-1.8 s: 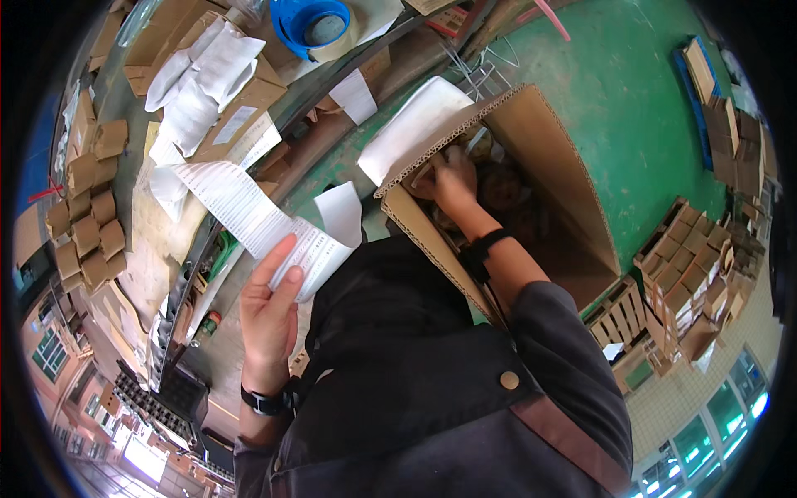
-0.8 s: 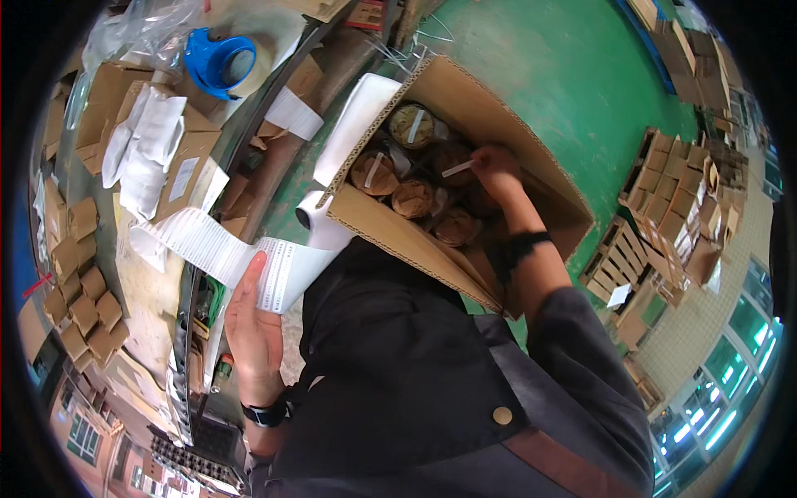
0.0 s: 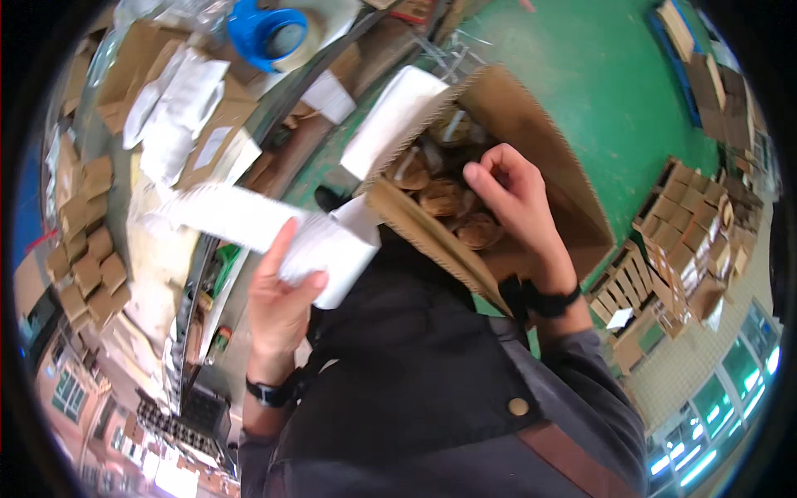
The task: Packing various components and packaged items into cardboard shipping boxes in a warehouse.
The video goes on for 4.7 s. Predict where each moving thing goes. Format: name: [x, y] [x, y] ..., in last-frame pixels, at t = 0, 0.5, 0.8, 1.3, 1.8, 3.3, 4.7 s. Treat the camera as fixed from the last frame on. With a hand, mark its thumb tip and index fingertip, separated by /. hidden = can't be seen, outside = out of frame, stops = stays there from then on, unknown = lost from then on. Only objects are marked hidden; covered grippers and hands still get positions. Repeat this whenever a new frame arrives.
long white strip of labels: [261, 223] [284, 218] [257, 225] [256, 221] [298, 223] [298, 219] [265, 221]
left hand: [322, 274]/[301, 225] [288, 268]/[313, 241] [263, 250]/[283, 224] [308, 269]/[287, 227] [310, 297]/[327, 260] [351, 295]/[340, 245] [235, 264]/[263, 240]
right hand: [465, 180]/[476, 180] [390, 267]/[378, 260] [453, 196]/[455, 187] [434, 200]/[446, 188] [378, 302]/[364, 294] [382, 284]/[354, 238] [485, 223]/[490, 216]

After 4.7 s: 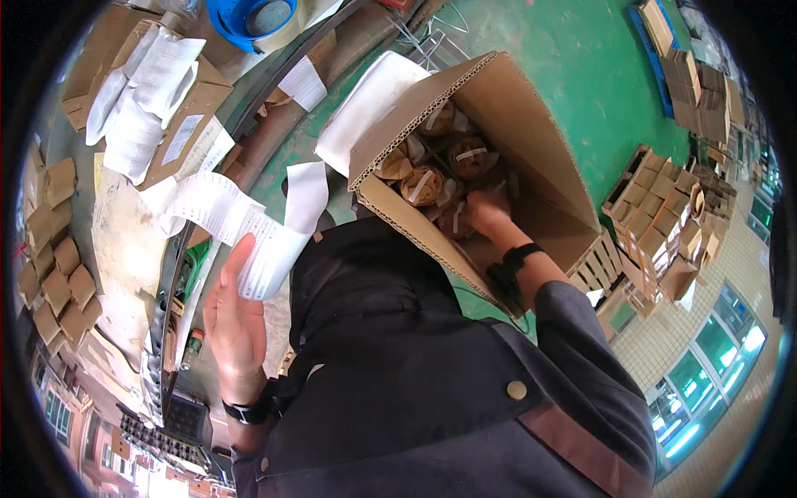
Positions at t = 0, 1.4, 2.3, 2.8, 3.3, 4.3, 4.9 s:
long white strip of labels: [243, 220] [94, 204] stops
small clear bags of metal parts: hidden [126, 73] [123, 84] [106, 67] [232, 66] [443, 167] [418, 184]
left hand: [216, 275]/[244, 243] [117, 264]/[118, 247] [95, 236]/[98, 214] [66, 206]/[75, 183] [227, 91]/[312, 22] [467, 163]/[465, 150] [432, 180]/[449, 152]
right hand: [464, 211]/[469, 204] [143, 81]/[127, 50] [135, 81]/[118, 76] [100, 80]/[103, 68] [229, 141]/outside [479, 161]/[472, 161] [452, 143]/[456, 132]

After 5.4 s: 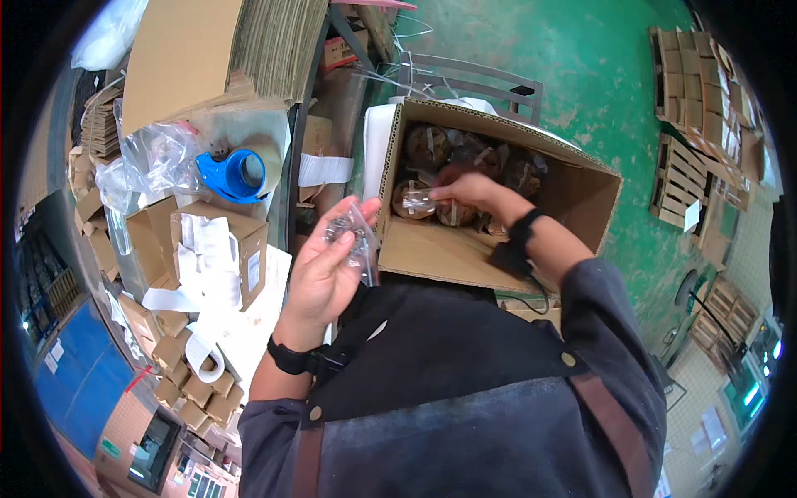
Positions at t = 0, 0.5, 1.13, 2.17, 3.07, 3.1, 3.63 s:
small clear bags of metal parts: [352, 240] [394, 241] hidden hidden hidden hidden hidden
left hand: [354, 236]/[357, 199] [395, 221]/[376, 228] [537, 238]/[533, 243] [536, 224]/[539, 210] [431, 461]/[444, 449] [428, 461]/[441, 449] [380, 454]/[384, 445]
right hand: [433, 195]/[437, 194] [444, 217]/[438, 203] [613, 287]/[610, 264] [477, 381]/[486, 370] outside stops

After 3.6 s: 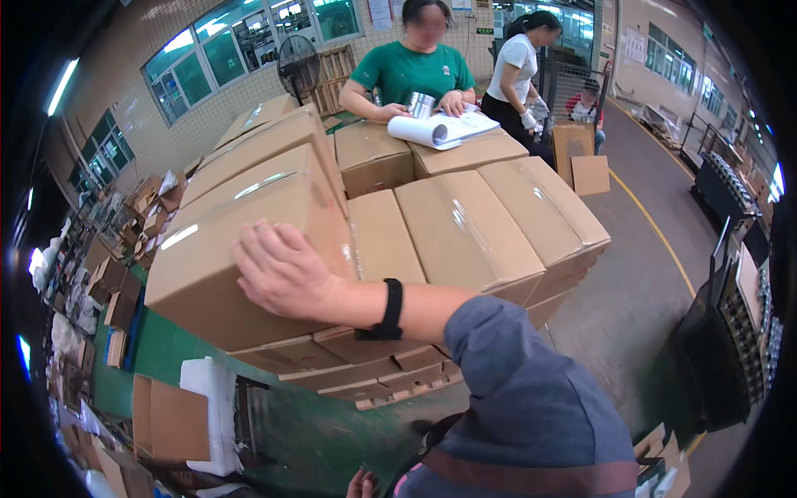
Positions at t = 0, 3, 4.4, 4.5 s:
right hand: [253, 275]/[248, 240] [540, 262]/[527, 262] [528, 250]/[513, 251] [537, 260]/[500, 252]

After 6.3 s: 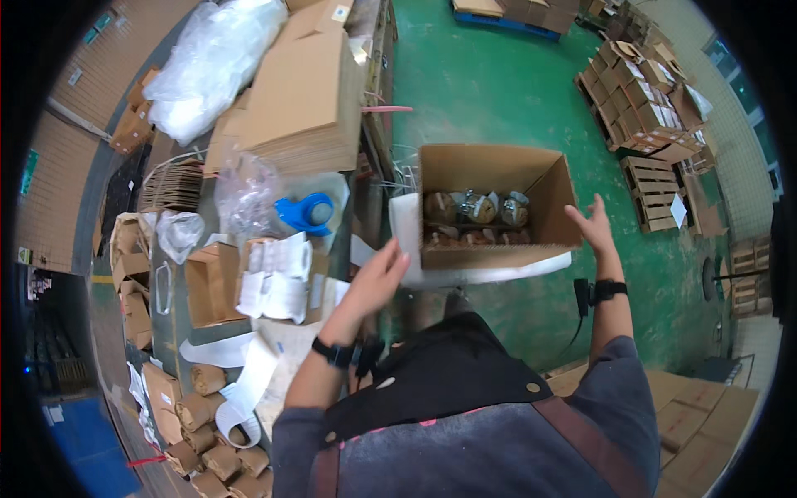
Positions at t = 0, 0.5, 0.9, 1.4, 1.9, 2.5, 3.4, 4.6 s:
large open cardboard shipping box: [494, 205] [481, 209] [470, 205] stops
flat rectangular cardboard sheet: [296, 90] [296, 90] [296, 90] [353, 47] [477, 216] [482, 221] hidden [483, 202]
creased cardboard divider strip: hidden hidden hidden hidden hidden hidden [142, 94] [468, 219]
left hand: [408, 258]/[397, 237] [403, 231]/[400, 223] [391, 265]/[383, 262] [350, 305]/[350, 288] [421, 249]/[398, 235] [220, 165]/[225, 170] [149, 104]/[151, 104] [442, 237]/[423, 227]
right hand: [569, 208]/[597, 195] [558, 213]/[548, 200] [521, 136]/[519, 98] [407, 65]/[383, 50] [528, 222]/[539, 215] [471, 260]/[477, 254] [323, 111]/[311, 90] [496, 192]/[485, 184]

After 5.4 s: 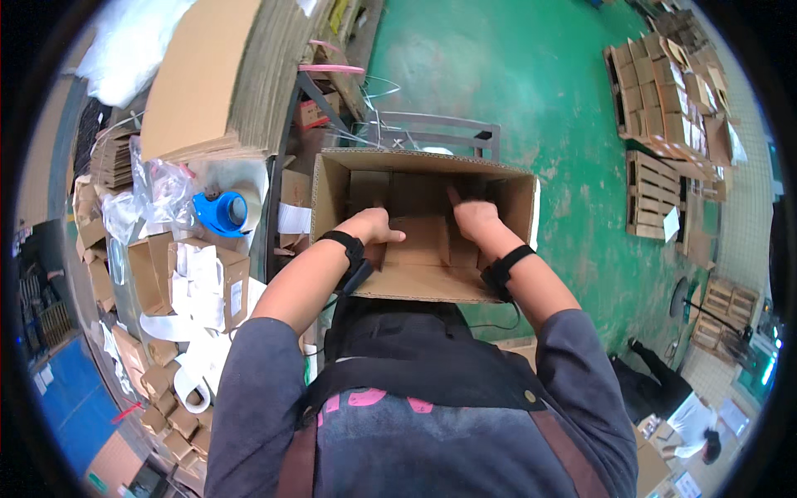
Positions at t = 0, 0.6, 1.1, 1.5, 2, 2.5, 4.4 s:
pair of brown paper-wrapped cylinders: hidden [161, 447] [182, 450] [208, 483] [216, 465] [194, 437] [383, 246]
pair of brown paper-wrapped cylinders: hidden [152, 407] [155, 381] [160, 427] [148, 452] [362, 217] [380, 186]
left hand: [400, 240]/[379, 230] [254, 433]/[248, 429] [180, 433]/[163, 437] [209, 478]/[191, 474] [231, 465]/[216, 462] [217, 457]/[191, 441] [272, 362]/[272, 345]
right hand: [465, 223]/[455, 190] [309, 379]/[287, 361] [165, 380]/[144, 378] [170, 433]/[150, 419] [175, 460]/[136, 437] [363, 247]/[385, 185] [379, 218]/[375, 209]

